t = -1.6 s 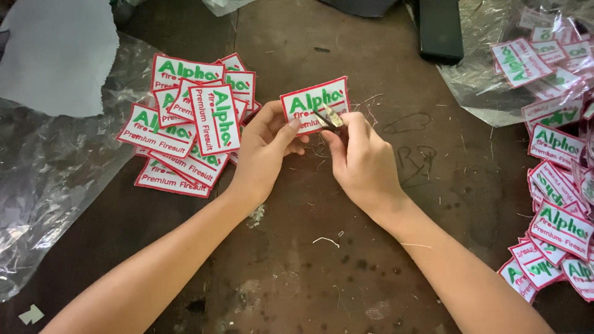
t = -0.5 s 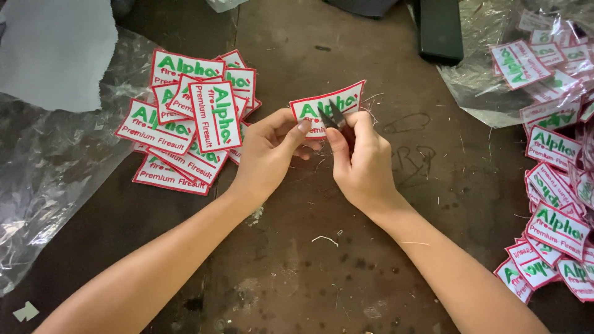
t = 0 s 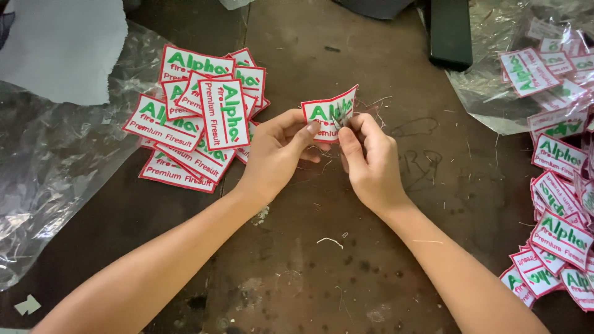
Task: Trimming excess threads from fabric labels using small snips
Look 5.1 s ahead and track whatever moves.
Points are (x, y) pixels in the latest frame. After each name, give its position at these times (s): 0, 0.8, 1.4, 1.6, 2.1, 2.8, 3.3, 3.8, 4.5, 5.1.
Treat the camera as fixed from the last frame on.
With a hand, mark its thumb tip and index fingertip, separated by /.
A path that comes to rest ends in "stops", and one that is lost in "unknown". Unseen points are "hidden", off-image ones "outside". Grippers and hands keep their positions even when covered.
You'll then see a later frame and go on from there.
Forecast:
red-bordered Alpha fabric label: (329, 115) (331, 113) (348, 135) (343, 134) (323, 107) (316, 124) (297, 107) (305, 115) (311, 117) (301, 113)
small metal thread snips: (347, 123) (346, 126) (363, 139) (377, 130) (387, 121) (383, 132) (361, 127) (349, 125) (377, 130) (366, 140)
left hand: (316, 123)/(325, 119) (314, 120)/(321, 113) (329, 140)/(337, 132) (324, 136)/(332, 129) (308, 122)/(312, 110) (325, 139)/(321, 130) (309, 114)/(303, 111) (318, 125)/(311, 120) (323, 136)/(317, 123) (323, 135)/(311, 121)
right hand: (344, 128)/(341, 144) (339, 131)/(351, 131) (344, 125)/(346, 130) (369, 118)/(355, 122) (377, 111)/(383, 119) (359, 119)/(355, 120) (347, 126)/(364, 126) (342, 130)/(354, 132) (350, 123)/(347, 131) (340, 131)/(338, 148)

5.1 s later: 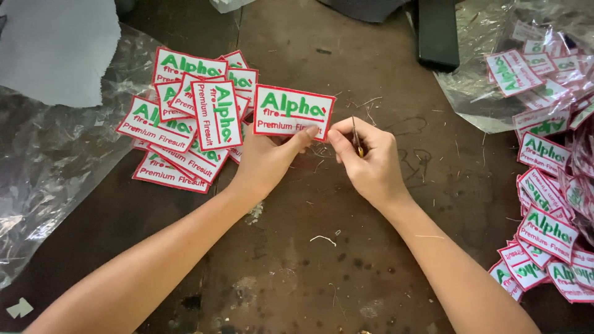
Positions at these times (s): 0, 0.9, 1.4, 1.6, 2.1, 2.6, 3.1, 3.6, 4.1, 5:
red-bordered Alpha fabric label: (293, 113) (296, 107) (288, 100) (288, 99) (289, 99) (285, 101) (287, 98) (289, 103) (295, 101) (294, 101)
small metal thread snips: (356, 139) (341, 124) (351, 124) (343, 133) (332, 136) (344, 128) (330, 137) (333, 133) (341, 123) (334, 127)
left hand: (315, 134)/(303, 121) (311, 135)/(309, 128) (306, 120)/(305, 117) (304, 121)/(305, 119) (306, 122)/(307, 125) (303, 116)/(304, 120) (303, 119)/(304, 124) (306, 118)/(305, 119) (307, 127)/(306, 139) (306, 129)/(307, 139)
right hand: (331, 131)/(330, 147) (331, 132)/(345, 124) (341, 132)/(352, 127) (331, 140)/(344, 134) (328, 143)/(337, 138) (336, 134)/(343, 133) (324, 146)/(333, 138) (333, 140)/(337, 139) (335, 135)/(350, 124) (328, 137)/(340, 131)

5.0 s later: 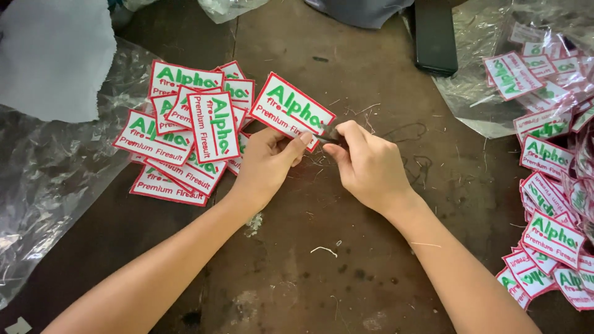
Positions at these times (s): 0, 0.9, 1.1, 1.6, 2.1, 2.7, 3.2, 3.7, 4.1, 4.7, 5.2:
red-bordered Alpha fabric label: (291, 111) (292, 112) (292, 112) (293, 114) (291, 114) (290, 114) (321, 117) (307, 109) (306, 113) (307, 111) (316, 108)
small metal thread snips: (332, 136) (340, 131) (341, 131) (342, 129) (336, 136) (340, 132) (368, 130) (332, 133) (327, 132) (328, 133) (323, 137)
left hand: (304, 139)/(305, 149) (304, 140)/(306, 143) (304, 139)/(305, 143) (307, 141)/(307, 150) (304, 140)/(306, 143) (307, 140)/(307, 140) (303, 133)/(310, 135) (305, 131)/(304, 122) (311, 138)/(309, 130) (309, 135)/(310, 130) (309, 135)/(308, 124)
right hand: (327, 147)/(338, 141) (335, 141)/(351, 132) (336, 142)/(350, 134) (334, 139)/(347, 133) (330, 146)/(343, 141) (336, 140)/(346, 138) (352, 126)/(354, 130) (327, 145)/(339, 137) (328, 145)/(334, 140) (329, 143)/(334, 142) (317, 150)/(327, 143)

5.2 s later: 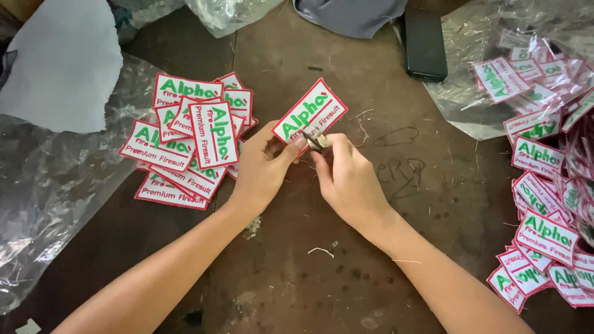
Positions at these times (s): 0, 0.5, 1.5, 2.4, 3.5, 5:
red-bordered Alpha fabric label: (310, 114) (312, 115) (310, 118) (305, 129) stops

